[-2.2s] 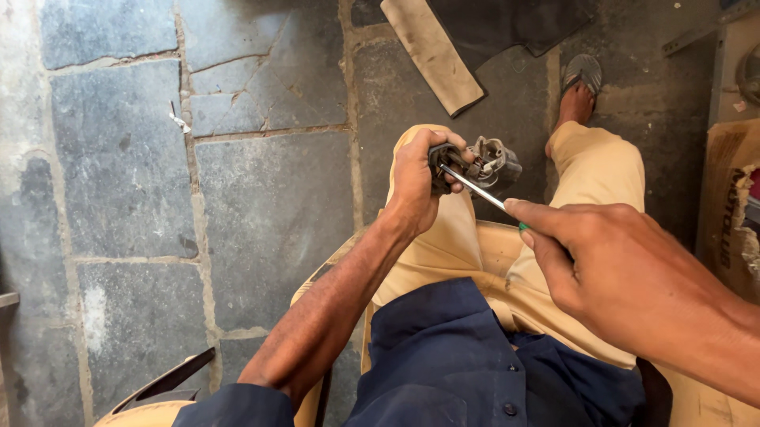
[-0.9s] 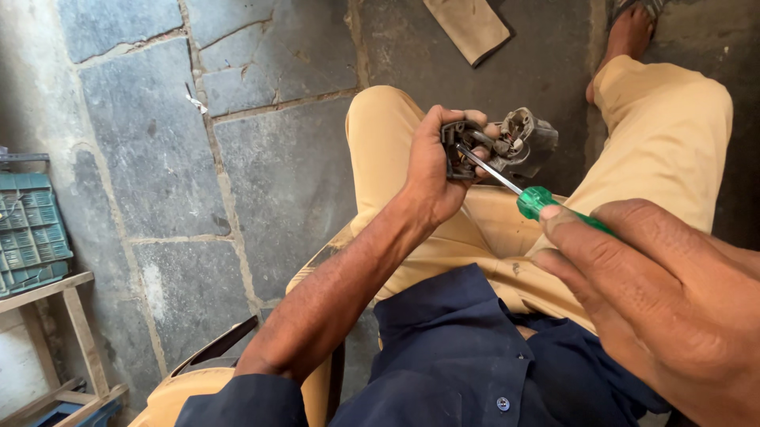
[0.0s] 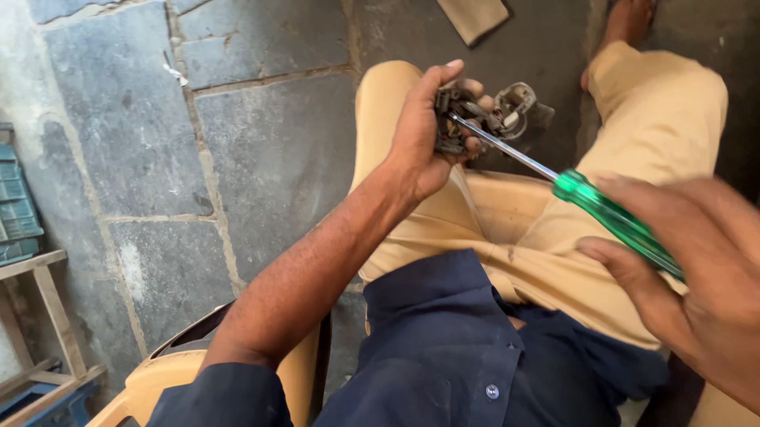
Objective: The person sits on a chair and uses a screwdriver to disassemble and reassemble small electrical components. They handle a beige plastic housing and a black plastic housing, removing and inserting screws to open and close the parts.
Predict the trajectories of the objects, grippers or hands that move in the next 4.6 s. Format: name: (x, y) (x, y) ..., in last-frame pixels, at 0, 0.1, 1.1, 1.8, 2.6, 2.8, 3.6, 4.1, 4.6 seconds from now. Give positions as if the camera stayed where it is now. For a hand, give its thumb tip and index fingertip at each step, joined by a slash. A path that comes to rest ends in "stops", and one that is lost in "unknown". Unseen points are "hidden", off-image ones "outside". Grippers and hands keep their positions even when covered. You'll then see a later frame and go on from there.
green-handled screwdriver: (563, 181) (606, 189) (310, 90) (311, 93) (319, 89) (504, 48) (415, 26) (424, 17) (271, 99)
black and beige wired switch housing assembly: (487, 119) (491, 119) (437, 77) (446, 83) (458, 80) (490, 116) (443, 71) (429, 80) (372, 46)
left hand: (452, 66)/(471, 90) (454, 62)/(479, 88) (372, 30)/(414, 42) (374, 33)/(412, 42) (385, 33)/(430, 40) (420, 38)/(471, 58) (360, 17)/(416, 29) (335, 23)/(396, 25) (301, 16)/(342, 19)
right hand: (596, 253)/(616, 194) (611, 268)/(624, 224) (611, 164)/(576, 162) (701, 135)/(578, 184) (524, 179)/(556, 139) (711, 116)/(692, 62) (632, 138)/(574, 154) (629, 84)/(586, 92) (480, 150)/(475, 151)

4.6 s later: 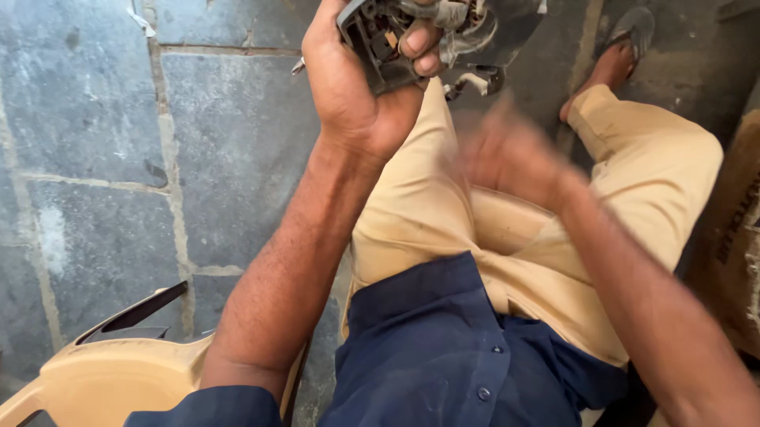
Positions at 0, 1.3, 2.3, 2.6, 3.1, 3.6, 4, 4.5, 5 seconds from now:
green-handled screwdriver: (298, 66) (743, 170) (653, 199) (643, 203) (601, 210) (549, 192) (551, 183) (578, 180) (582, 194)
black and beige wired switch housing assembly: (422, 30) (495, 148) (519, 142) (517, 144) (504, 142) (486, 144) (488, 142) (495, 143) (491, 131)
left hand: outside (441, 71)/(483, 104) (465, 60)/(502, 104) (463, 64)/(501, 106) (464, 74)/(495, 116) (458, 87)/(479, 117) (458, 90)/(478, 118) (469, 85)/(491, 119) (463, 70)/(487, 106)
right hand: (489, 160)/(480, 160) (743, 194)/(739, 197) outside/(722, 207) (742, 239)/(712, 216) (670, 262)/(671, 260) (582, 202)/(587, 181) (589, 124)/(598, 103) (598, 166)/(616, 143) (618, 243)/(644, 209)

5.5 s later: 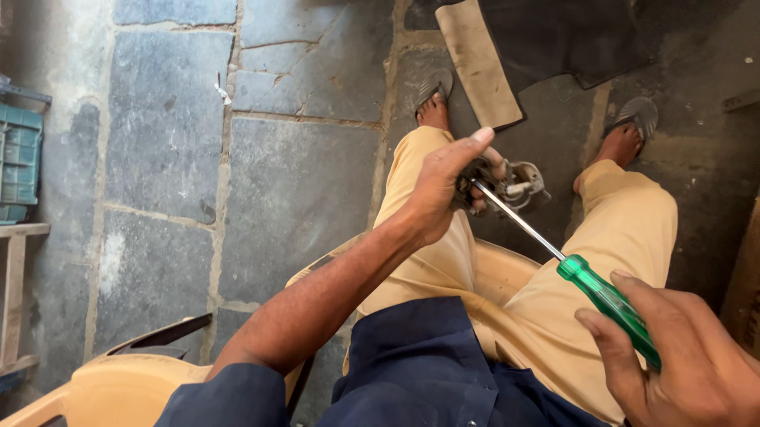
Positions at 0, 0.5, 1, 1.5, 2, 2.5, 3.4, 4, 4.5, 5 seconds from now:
green-handled screwdriver: (566, 263) (602, 247) (601, 256) (601, 254) (575, 257) (584, 262) (572, 272) (569, 275) (574, 277) (596, 223)
black and beige wired switch housing assembly: (496, 184) (483, 186) (479, 189) (513, 198) (508, 198) (514, 206) (518, 202) (518, 201) (519, 202) (542, 239)
left hand: (483, 131)/(494, 164) (465, 144)/(478, 160) (459, 150)/(472, 163) (494, 148)/(507, 173) (486, 147)/(502, 171) (495, 155)/(512, 179) (493, 157)/(512, 174) (488, 159)/(506, 170) (489, 160)/(508, 172) (500, 144)/(565, 190)
right hand: (590, 315)/(623, 279) (594, 289)/(666, 266) (595, 307)/(629, 272) (619, 302)/(707, 283) (588, 317)/(613, 280) (600, 317)/(649, 285) (572, 331)/(645, 307) (581, 339)/(645, 313) (598, 335)/(652, 326) (631, 283)/(687, 276)

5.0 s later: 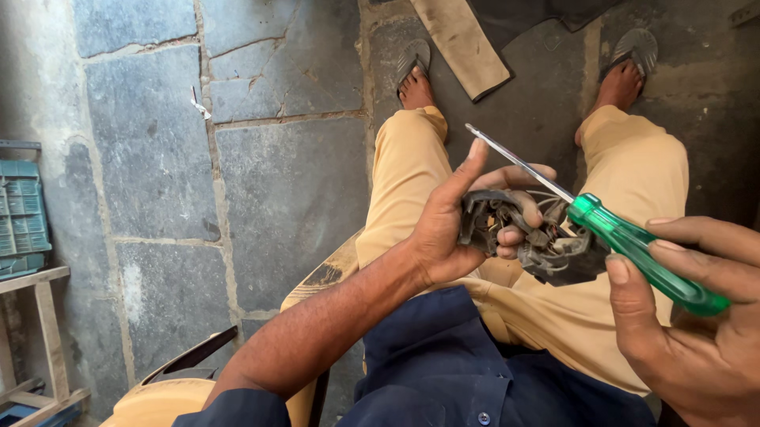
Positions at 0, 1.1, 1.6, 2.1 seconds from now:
green-handled screwdriver: (582, 209) (570, 186) (588, 191) (539, 127)
black and beige wired switch housing assembly: (528, 231) (529, 114) (554, 119) (486, 108)
left hand: (470, 139)/(547, 176) (567, 219)/(581, 199) (548, 214)/(581, 203) (507, 138)/(509, 130)
right hand: (626, 268)/(683, 257) (547, 143)/(513, 130) (566, 133)/(536, 113) (521, 153)/(505, 149)

